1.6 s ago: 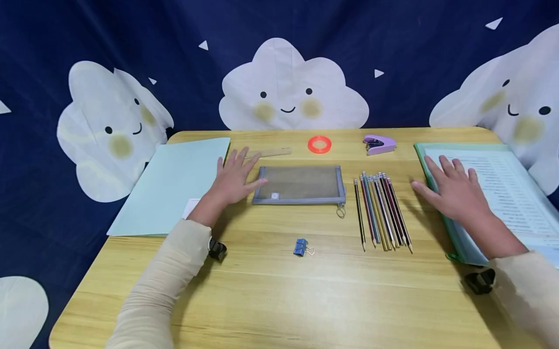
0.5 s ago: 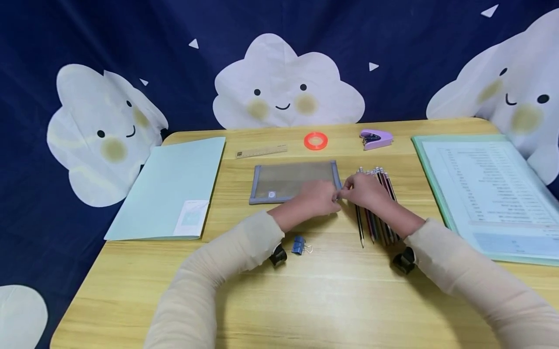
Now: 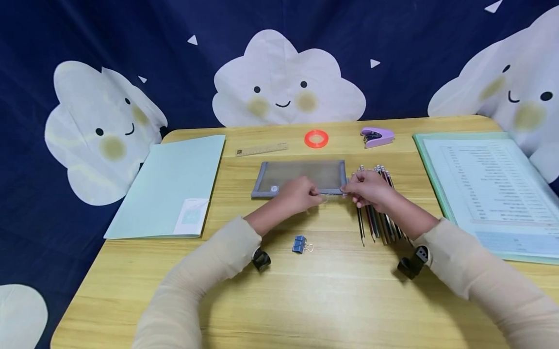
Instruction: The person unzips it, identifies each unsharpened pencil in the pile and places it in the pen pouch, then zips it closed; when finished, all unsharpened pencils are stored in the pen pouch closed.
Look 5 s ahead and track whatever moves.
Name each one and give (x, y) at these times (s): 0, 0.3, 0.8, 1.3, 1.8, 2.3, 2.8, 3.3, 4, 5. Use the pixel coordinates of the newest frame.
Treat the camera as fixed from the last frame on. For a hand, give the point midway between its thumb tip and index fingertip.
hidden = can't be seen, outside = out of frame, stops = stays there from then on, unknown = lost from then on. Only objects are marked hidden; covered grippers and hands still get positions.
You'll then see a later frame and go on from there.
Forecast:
grey mesh pen pouch: (300, 179) (303, 179) (300, 178) (305, 179) (308, 180) (310, 176) (309, 175) (308, 175) (312, 173) (312, 173)
black unsharpened pencil: (393, 205) (393, 205) (393, 205) (393, 205) (393, 205) (393, 205) (393, 205) (392, 204) (361, 160) hidden
black sharpened pencil: (401, 209) (401, 209) (401, 209) (401, 209) (401, 209) (401, 209) (403, 209) (419, 203) (424, 202) (424, 202)
left hand: (314, 202) (279, 204) (241, 199) (272, 191) (274, 182) (277, 180) (277, 180) (277, 180) (285, 182) (287, 179)
right hand: (343, 190) (344, 191) (344, 191) (346, 188) (375, 175) (393, 189) (390, 192) (389, 192) (362, 161) (372, 174)

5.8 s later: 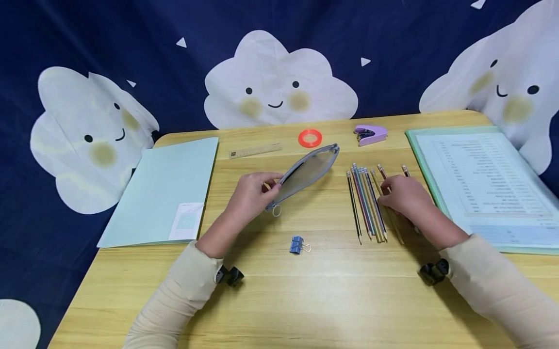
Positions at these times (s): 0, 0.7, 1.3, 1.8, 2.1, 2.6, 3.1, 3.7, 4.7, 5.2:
gold unsharpened pencil: (387, 207) (360, 151) hidden hidden hidden hidden hidden hidden hidden hidden
gold unsharpened pencil: (376, 205) (376, 205) (376, 205) (376, 205) (376, 205) (374, 205) (382, 205) (344, 159) hidden hidden
grey sharpened pencil: (376, 204) (376, 204) (376, 204) (376, 204) (378, 205) (382, 204) (389, 207) stops
left hand: (281, 181) (286, 181) (293, 182) (287, 179) (287, 180) (286, 180) (286, 180) (290, 181) stops
right hand: (382, 193) (361, 148) (316, 172) (367, 177) (372, 190) (372, 191) (374, 195) (347, 158) (356, 173) (364, 194)

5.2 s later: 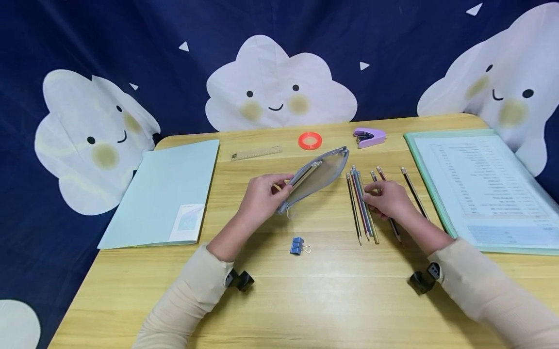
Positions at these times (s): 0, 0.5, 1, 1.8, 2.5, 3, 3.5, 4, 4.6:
yellow unsharpened pencil: (369, 207) (380, 199) (351, 159) hidden hidden hidden hidden hidden hidden
teal unsharpened pencil: (363, 202) (363, 202) (363, 202) (363, 202) (365, 203) (378, 193) (366, 154) (325, 186) (314, 180)
right hand: (364, 195) (375, 183) (357, 155) (349, 166) (362, 194) (374, 182) (365, 155) (322, 186) (320, 188)

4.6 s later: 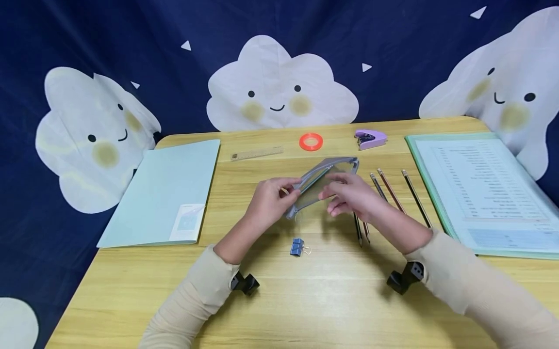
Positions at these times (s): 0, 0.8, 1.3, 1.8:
grey mesh pen pouch: (322, 181) (324, 181) (323, 179) (311, 187)
left hand: (299, 186) (298, 187) (294, 213) (283, 223)
right hand: (321, 189) (300, 222) (303, 211) (330, 190)

